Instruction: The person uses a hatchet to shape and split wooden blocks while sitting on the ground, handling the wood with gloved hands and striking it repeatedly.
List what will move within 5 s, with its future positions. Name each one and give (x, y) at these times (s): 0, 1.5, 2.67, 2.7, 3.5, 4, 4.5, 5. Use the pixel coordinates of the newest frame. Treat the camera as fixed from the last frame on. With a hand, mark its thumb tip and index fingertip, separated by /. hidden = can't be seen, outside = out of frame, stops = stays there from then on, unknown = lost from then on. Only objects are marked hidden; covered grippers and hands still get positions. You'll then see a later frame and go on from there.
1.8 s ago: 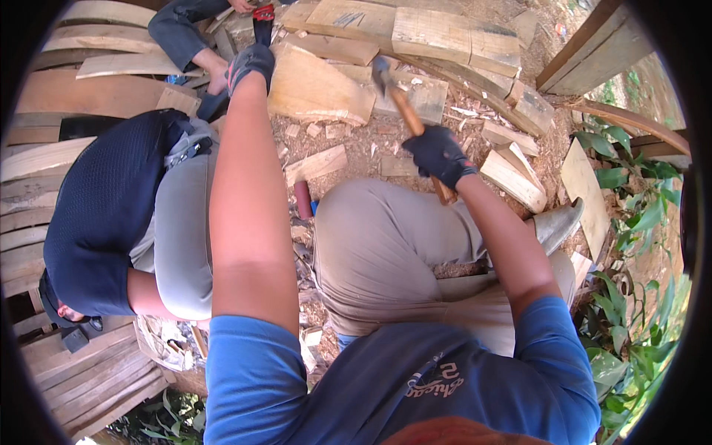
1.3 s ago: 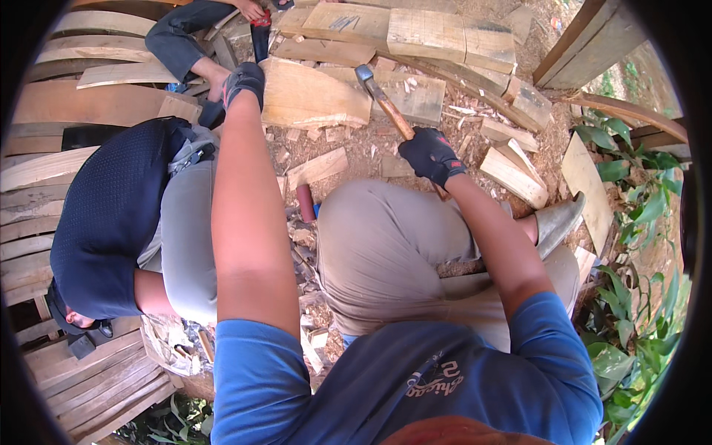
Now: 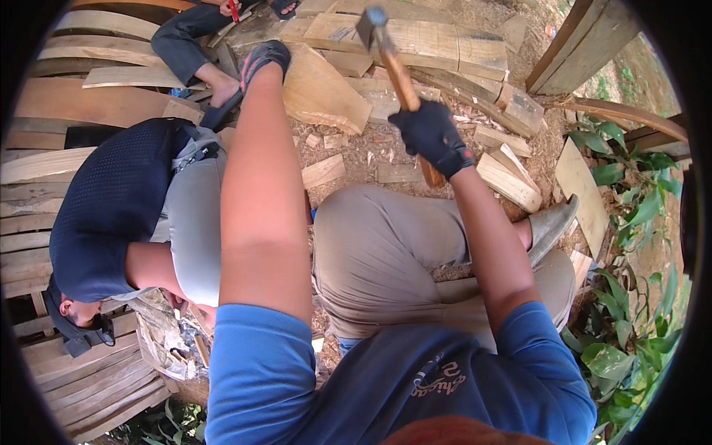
hatchet with wooden handle: (400, 83) (485, 187) (481, 184) (481, 185) (485, 186) (492, 188) (506, 166) (467, 184)
thick tapered wooden block: (318, 89) (323, 91) (318, 101) (320, 101) (377, 122) (376, 128) (385, 115) (389, 117)
left hand: (271, 45)/(262, 52) (335, 36)/(307, 52) (309, 52)/(280, 46) (303, 55)/(275, 52) (362, 71)/(345, 66) (351, 81)/(337, 79) (359, 71)/(353, 76) (365, 66)/(363, 72)
right hand: (392, 117)/(398, 126) (474, 212)/(477, 222) (473, 205)/(472, 214) (472, 205)/(471, 214) (475, 204)/(474, 213) (494, 212)/(482, 209) (479, 220)/(488, 227) (448, 214)/(454, 227)

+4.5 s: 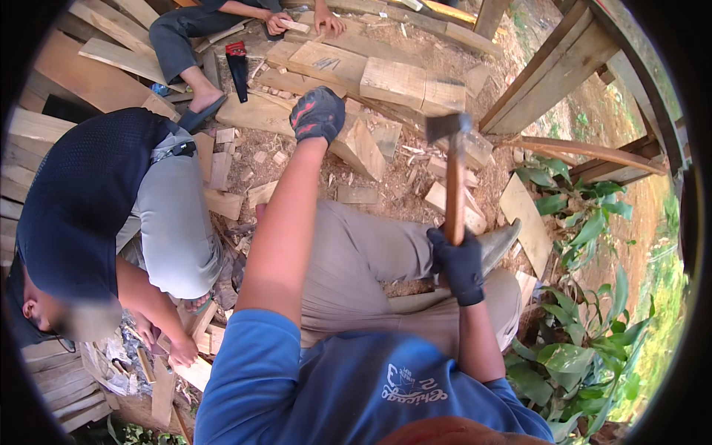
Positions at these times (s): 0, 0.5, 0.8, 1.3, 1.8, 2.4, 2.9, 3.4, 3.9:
hatchet with wooden handle: (455, 189) (419, 206) (498, 161) (475, 159) (416, 179) (433, 166) (418, 197) (399, 193) (462, 174)
left hand: (336, 99)/(328, 103) (342, 94)/(339, 100) (332, 97)/(328, 106) (332, 101)/(327, 110) (321, 96)/(319, 105) (315, 92)/(316, 106) (308, 98)/(308, 108) (315, 94)/(316, 105) (319, 91)/(319, 105)
right hand: (430, 235)/(437, 241) (400, 232)/(406, 243) (450, 198)/(452, 217) (437, 207)/(440, 221) (401, 225)/(406, 235) (413, 218)/(417, 228) (394, 228)/(397, 238) (387, 229)/(392, 244) (411, 212)/(414, 223)

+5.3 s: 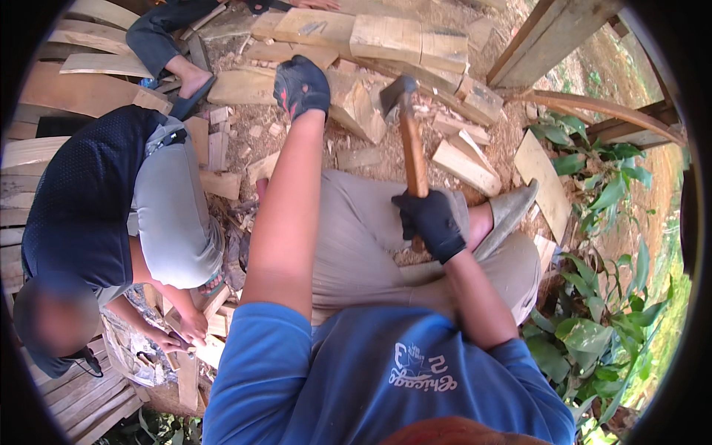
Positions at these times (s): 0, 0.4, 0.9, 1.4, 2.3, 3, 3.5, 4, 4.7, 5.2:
hatchet with wooden handle: (412, 150) (474, 132) (543, 122) (483, 112) (415, 151) (412, 162) (439, 144) (520, 116) (394, 160) (469, 135)
right hand: (397, 195)/(401, 206) (415, 172)/(422, 186) (470, 141)/(469, 156) (434, 168)/(442, 177) (396, 194)/(407, 207) (392, 189)/(395, 200) (402, 186)/(407, 196) (444, 145)/(449, 160) (387, 202)/(395, 211) (409, 186)/(419, 193)

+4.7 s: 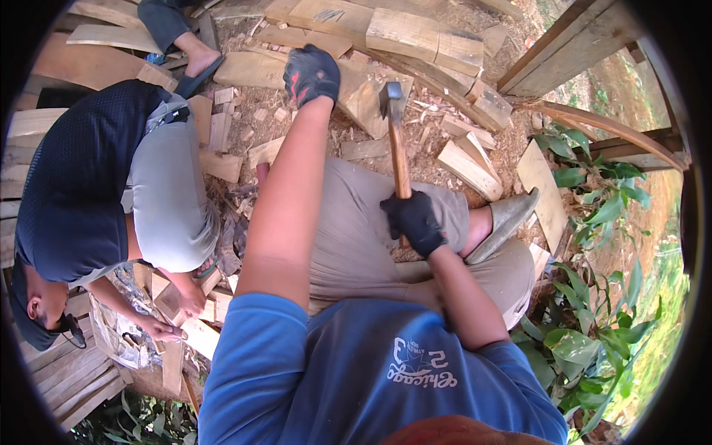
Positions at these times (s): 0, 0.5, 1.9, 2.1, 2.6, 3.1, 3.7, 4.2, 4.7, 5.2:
hatchet with wooden handle: (398, 156) (476, 137) (418, 138) (507, 114) (494, 117) (436, 129) (436, 131) (424, 164) (435, 146) (413, 166)
left hand: (305, 44)/(309, 55) (304, 50)/(309, 57) (308, 46)/(307, 57) (302, 57)/(303, 62) (300, 50)/(303, 58) (302, 49)/(301, 61) (298, 50)/(300, 63) (309, 48)/(309, 60) (305, 49)/(306, 60) (337, 45)/(351, 43)
right hand: (388, 197)/(395, 206) (413, 182)/(421, 190) (395, 195)/(403, 203) (432, 163)/(440, 177) (436, 171)/(447, 182) (411, 190)/(420, 197) (406, 189)/(416, 197) (402, 200)/(407, 206) (405, 193)/(409, 202) (397, 194)/(398, 211)

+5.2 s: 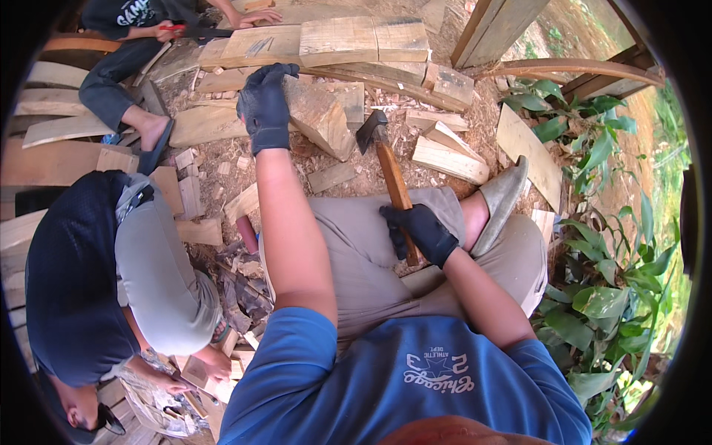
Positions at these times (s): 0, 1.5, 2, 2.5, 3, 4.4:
hatchet with wooden handle: (393, 178) (473, 96) (402, 118) (415, 120) (384, 115) (381, 150)
thick tapered wooden block: (314, 116) (293, 100) (293, 102) (293, 101) (295, 94) (290, 97)
left hand: (277, 76)/(291, 69) (231, 74)/(257, 67) (229, 78)/(255, 71) (231, 80)/(252, 72) (237, 70)/(254, 65) (230, 73)/(253, 62)
right hand: (384, 212)/(390, 229) (440, 134)/(453, 130) (392, 159)/(408, 160) (401, 155)/(411, 167) (383, 155)/(391, 154) (379, 167)/(393, 179)

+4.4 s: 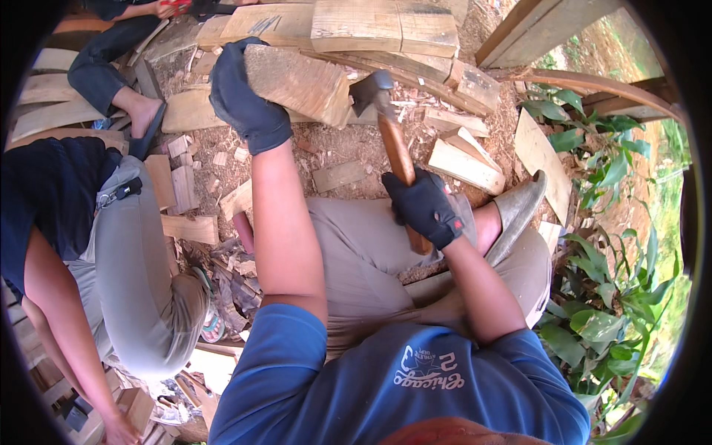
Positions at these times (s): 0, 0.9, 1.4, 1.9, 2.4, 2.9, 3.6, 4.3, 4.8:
hatchet with wooden handle: (396, 150) (498, 104) (511, 96) (513, 95) (497, 92) (454, 83) (396, 120) (413, 116) (384, 129)
thick tapered wooden block: (296, 86) (288, 83) (288, 77) (285, 76) (283, 78) (281, 74) (284, 69) (279, 75) (270, 80)
left hand: (225, 56)/(253, 43) (220, 61)/(244, 48) (207, 50)/(239, 37) (206, 47)/(233, 36) (204, 50)/(230, 37) (201, 53)/(224, 37) (196, 49)/(221, 31) (198, 56)/(222, 40) (183, 65)/(204, 45)
right hand: (393, 170)/(406, 183) (443, 129)/(441, 147) (452, 115)/(447, 130) (448, 106)/(443, 129) (445, 117)/(442, 135) (415, 120)/(424, 133) (389, 153)/(398, 167) (401, 149)/(406, 163) (376, 159)/(384, 169)

